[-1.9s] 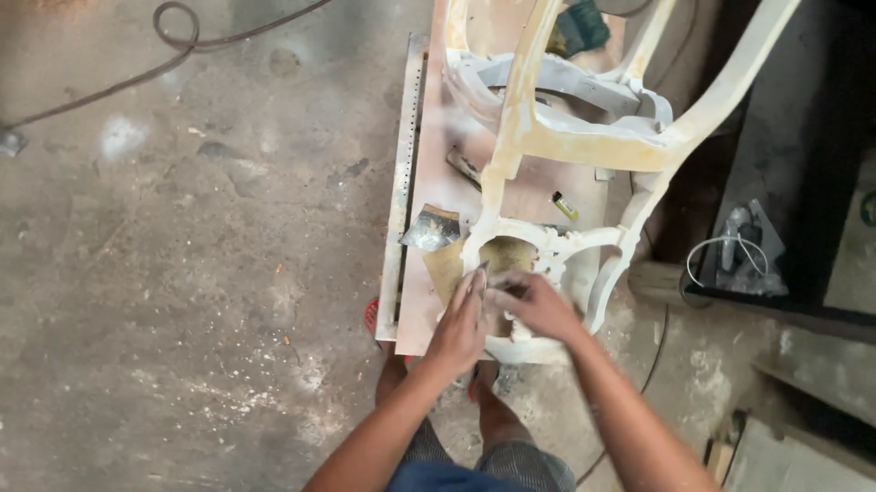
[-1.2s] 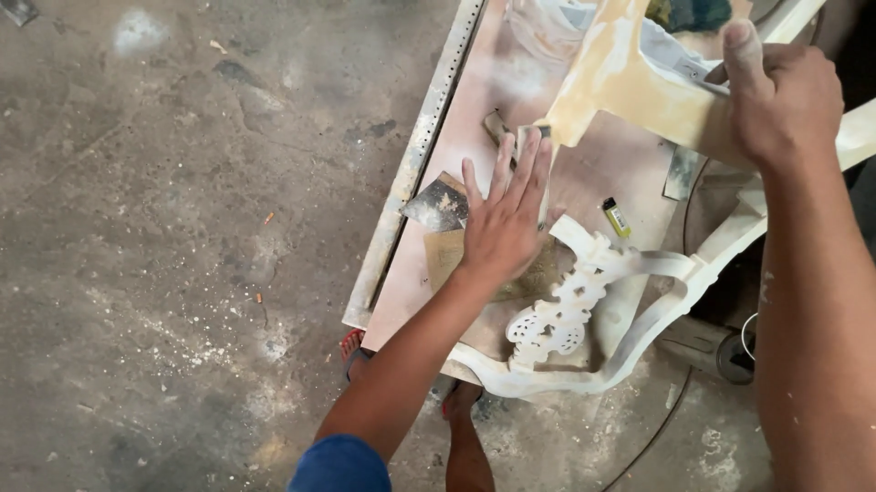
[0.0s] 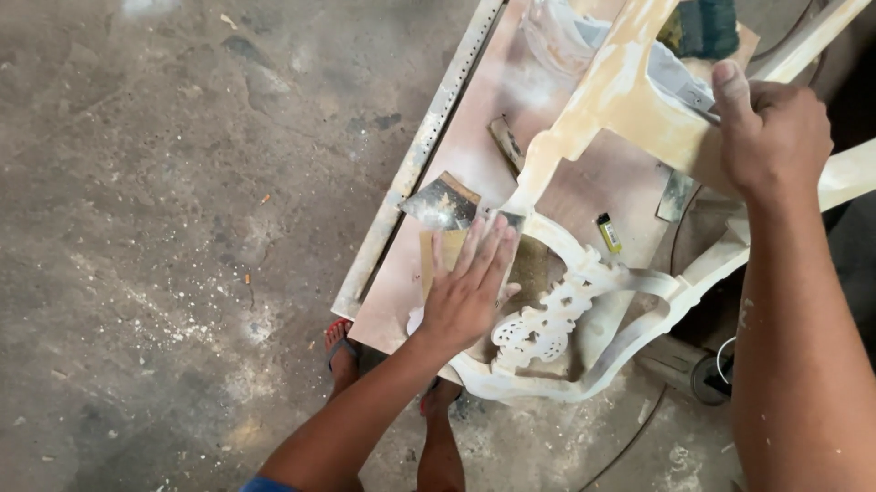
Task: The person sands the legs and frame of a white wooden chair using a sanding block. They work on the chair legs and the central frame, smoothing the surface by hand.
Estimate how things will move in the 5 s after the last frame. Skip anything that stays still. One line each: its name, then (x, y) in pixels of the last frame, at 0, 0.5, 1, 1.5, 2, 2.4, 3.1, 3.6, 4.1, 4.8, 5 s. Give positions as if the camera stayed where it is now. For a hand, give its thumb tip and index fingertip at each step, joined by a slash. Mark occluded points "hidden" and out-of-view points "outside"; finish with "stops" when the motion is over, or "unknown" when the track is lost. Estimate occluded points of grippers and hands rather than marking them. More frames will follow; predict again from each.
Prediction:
white wooden chair frame: (677, 137) (679, 138) (671, 137) (683, 142) (695, 146) (696, 148) (700, 140) (679, 135) (686, 140) (696, 142) (686, 144)
gray sanding block: (498, 243) (522, 201) (552, 130) (536, 198) (620, 90) (637, 86) (632, 100) (586, 140) (614, 113) (597, 129) (605, 108)
left hand: (522, 286)/(513, 230) (549, 240)/(532, 176) (590, 179)/(562, 101) (562, 246)/(551, 172) (668, 186)/(640, 55) (684, 196)/(657, 53) (667, 204)/(657, 72) (634, 222)/(603, 101) (655, 212)/(636, 77) (636, 217)/(612, 99) (650, 202)/(626, 69)
right hand: (722, 65)/(748, 140) (722, 63)/(743, 140) (709, 63)/(735, 138) (726, 67)/(747, 143) (733, 73)/(722, 133) (736, 75)/(730, 142) (731, 66)/(751, 138) (716, 64)/(733, 138) (729, 62)/(725, 124) (743, 71)/(728, 138) (727, 70)/(727, 136)

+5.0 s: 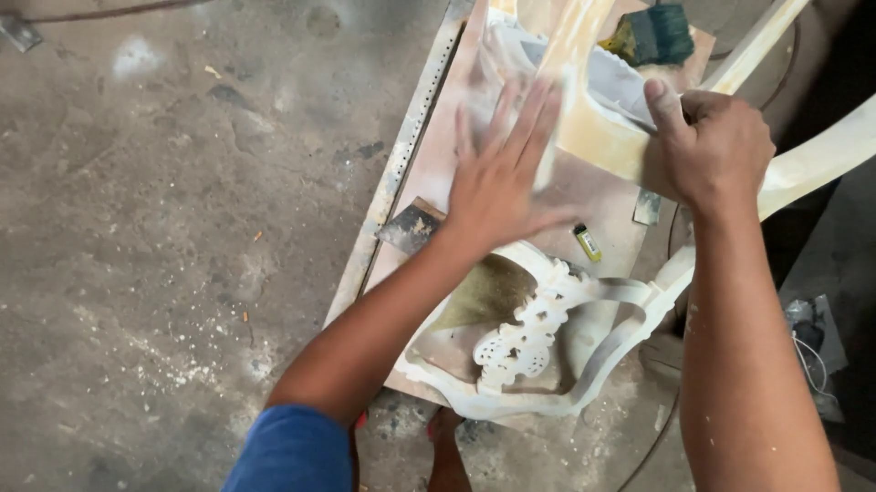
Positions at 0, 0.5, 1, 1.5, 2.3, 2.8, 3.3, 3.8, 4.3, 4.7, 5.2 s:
gray sanding block: (542, 130) (488, 211) (516, 168) (504, 174) (522, 149) (579, 37) (537, 118) (553, 101) outside outside (532, 137)
left hand: (599, 215)/(556, 92) (484, 254)/(501, 196) (565, 247)/(536, 140) (554, 262)/(526, 152) (571, 230)/(538, 122) (634, 120)/outside (581, 194)/(555, 85) (598, 193)/(574, 66) (673, 83)/outside (674, 105)/outside (573, 229)/(553, 109)
right hand: (655, 83)/(671, 143) (662, 83)/(686, 153) (660, 88)/(685, 156) (661, 77)/(668, 135) (648, 91)/(674, 153) (651, 90)/(683, 153) (665, 89)/(704, 150) (670, 93)/(698, 151) (657, 97)/(687, 156) (642, 101)/(661, 136) (642, 99)/(675, 152)

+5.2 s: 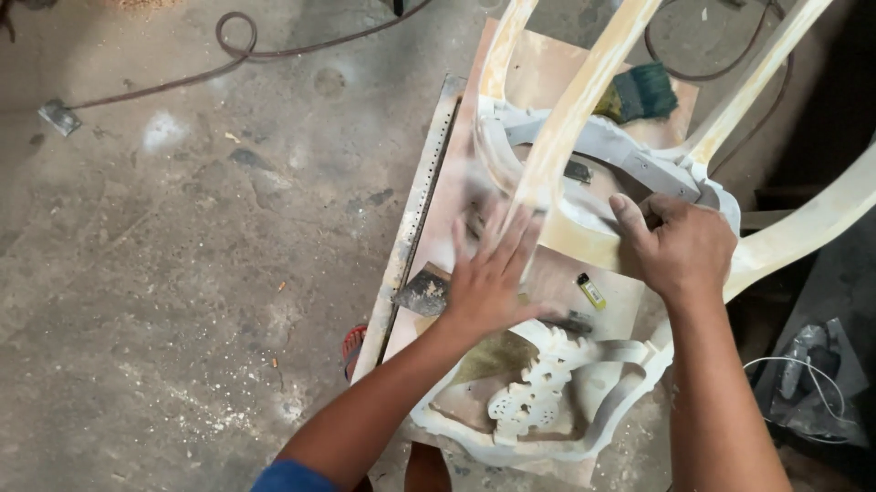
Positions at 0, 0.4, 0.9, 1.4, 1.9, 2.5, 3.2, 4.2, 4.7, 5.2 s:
gray sanding block: (523, 241) (528, 235) (560, 192) (507, 212) (511, 214) (530, 262) (523, 240) (635, 40) (603, 96) (559, 159)
left hand: (566, 318)/(539, 219) (569, 315)/(541, 218) (576, 262)/(558, 193) (492, 262)/(512, 217) (504, 252)/(511, 206) (552, 305)/(540, 243) (548, 287)/(533, 224) (657, 119)/(664, 17) (612, 171)/(639, 82) (578, 218)/(581, 137)
right hand: (619, 199)/(654, 239) (611, 200)/(640, 230) (623, 202)/(656, 242) (633, 198)/(673, 244) (630, 195)/(673, 241) (630, 198)/(670, 244) (615, 200)/(641, 233) (627, 200)/(650, 234) (623, 197)/(662, 243) (629, 195)/(652, 230)

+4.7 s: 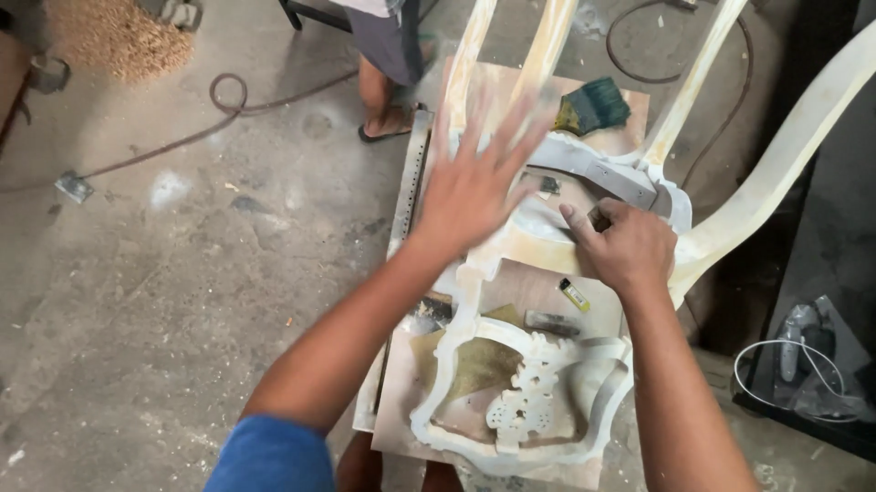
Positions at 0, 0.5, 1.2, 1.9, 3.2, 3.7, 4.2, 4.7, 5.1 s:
gray sanding block: (527, 126) (499, 182) (549, 96) (567, 71) (523, 119) (491, 155) (498, 154) (538, 61) (514, 88)
left hand: (547, 187)/(553, 112) (524, 230)/(515, 161) (568, 150)/(582, 72) (576, 143)/(589, 53) (561, 168)/(544, 85) (524, 199)/(503, 135) (533, 188)/(511, 126) (616, 146)/(556, 29) (580, 161)/(534, 49)
right hand: (566, 207)/(608, 244) (572, 205)/(601, 233) (572, 203)/(604, 238) (575, 205)/(602, 233) (566, 214)/(591, 237) (553, 213)/(586, 233) (566, 212)/(593, 235) stops

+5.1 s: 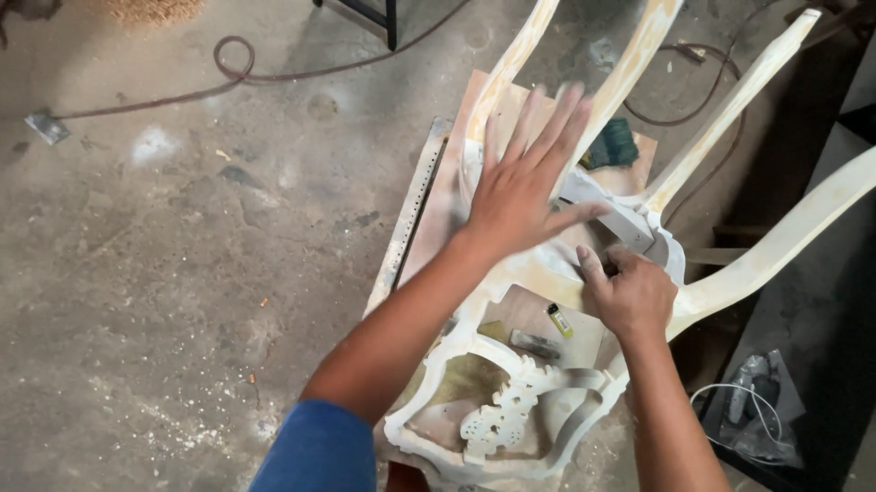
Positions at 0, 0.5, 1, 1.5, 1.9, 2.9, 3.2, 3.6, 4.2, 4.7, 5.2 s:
white wooden chair frame: (564, 291) (573, 291) (559, 290) (566, 294) (565, 292) (560, 290) (568, 292) (570, 293) (577, 293) stops
gray sanding block: (561, 137) (577, 140) (522, 200) (504, 215) (524, 212) (468, 212) (469, 185) (533, 155) (510, 213) (530, 214) (599, 131)
left hand: (612, 216)/(588, 105) (625, 249)/(606, 113) (553, 290)/(541, 186) (532, 273)/(520, 194) (564, 278)/(553, 184) (475, 243)/(461, 184) (462, 183)/(480, 175) (532, 163)/(515, 180) (509, 217)/(497, 201) (534, 231)/(512, 185) (617, 132)/(615, 88)
right hand: (584, 250)/(602, 272) (595, 252)/(616, 284) (577, 250)/(601, 276) (584, 252)/(604, 276) (586, 250)/(606, 274) (584, 248)/(601, 275) (594, 248)/(602, 269) (597, 247)/(611, 281) (609, 248)/(637, 290) stops

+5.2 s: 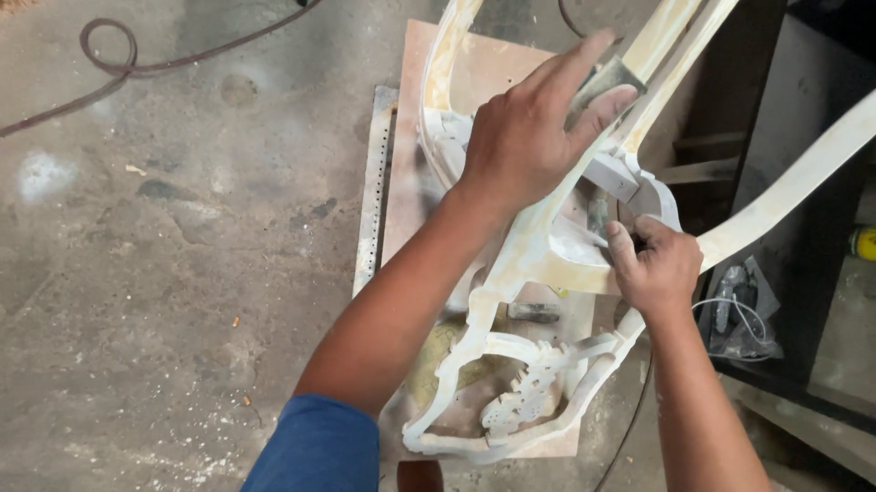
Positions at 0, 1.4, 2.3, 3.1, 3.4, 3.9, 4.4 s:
white wooden chair frame: (589, 277) (569, 275) (569, 274) (577, 275) (571, 274) (578, 276) (584, 275)
gray sanding block: (600, 98) (582, 90) (534, 141) (619, 54) (493, 224) (553, 115) (531, 175)
left hand: (627, 99)/(611, 37) (594, 88)/(585, 33) (561, 144)/(532, 117) (636, 69)/(619, 4) (502, 233)/(494, 188) (562, 120)/(527, 139) (541, 186)/(511, 179)
right hand: (614, 224)/(643, 260) (596, 229)/(607, 238) (594, 230)/(610, 239) (607, 226)/(612, 242) (602, 226)/(610, 241) (608, 226)/(640, 262) (610, 224)/(620, 243)

